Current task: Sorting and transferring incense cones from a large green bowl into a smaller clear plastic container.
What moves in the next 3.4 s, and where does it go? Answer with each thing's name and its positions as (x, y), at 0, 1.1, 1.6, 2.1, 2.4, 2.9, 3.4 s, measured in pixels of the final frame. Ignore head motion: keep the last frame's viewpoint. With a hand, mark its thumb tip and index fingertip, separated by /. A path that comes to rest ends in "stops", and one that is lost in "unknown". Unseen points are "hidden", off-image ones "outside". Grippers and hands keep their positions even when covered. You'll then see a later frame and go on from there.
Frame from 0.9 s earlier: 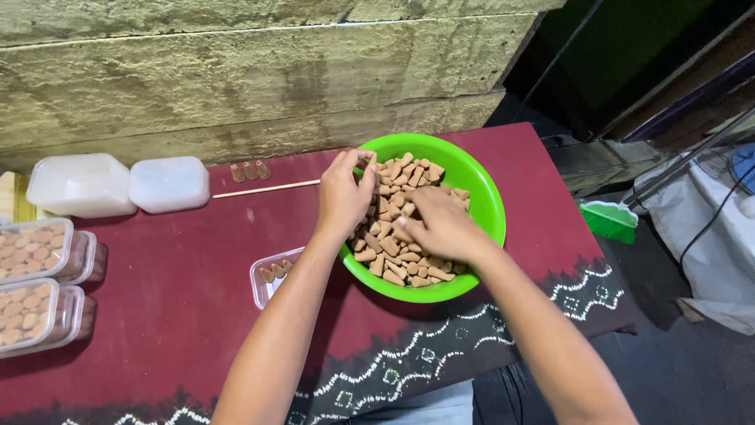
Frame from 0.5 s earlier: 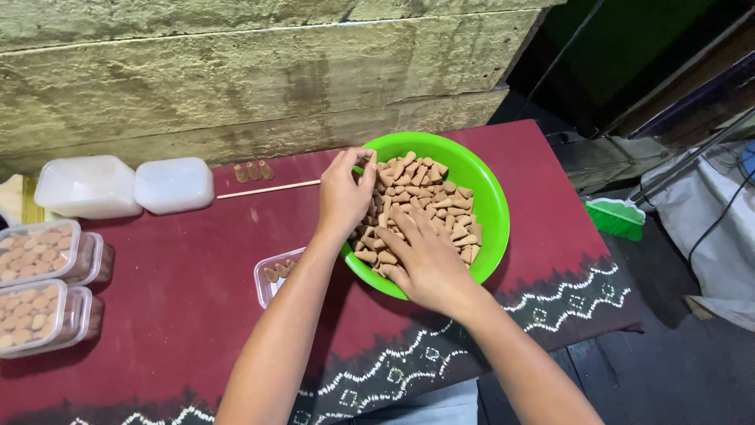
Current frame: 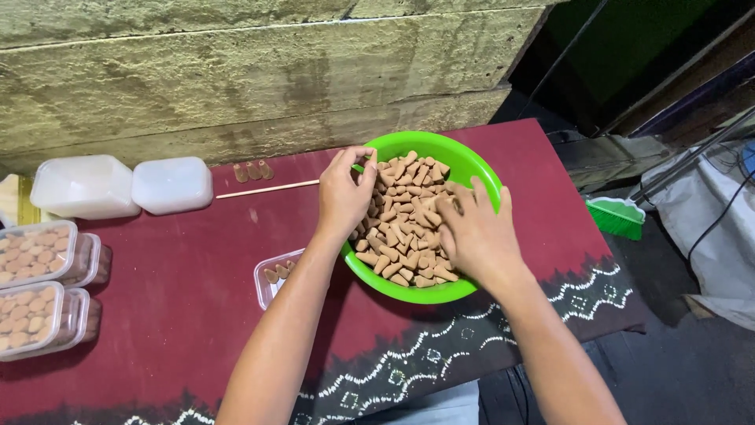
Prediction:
brown incense cone: (373, 156) (380, 157) (385, 165) stops
left hand: (372, 167)/(374, 154) (378, 164)/(381, 151) (380, 167)/(386, 154) (381, 168)/(386, 155) (381, 169)/(386, 155) (382, 169)/(387, 156) (386, 173)/(390, 158)
right hand: (443, 228)/(439, 205) (405, 167)/(399, 139) (399, 171)/(393, 145) (397, 173)/(391, 146) (395, 172)/(390, 145) (392, 174)/(390, 145) (388, 182)/(390, 147)

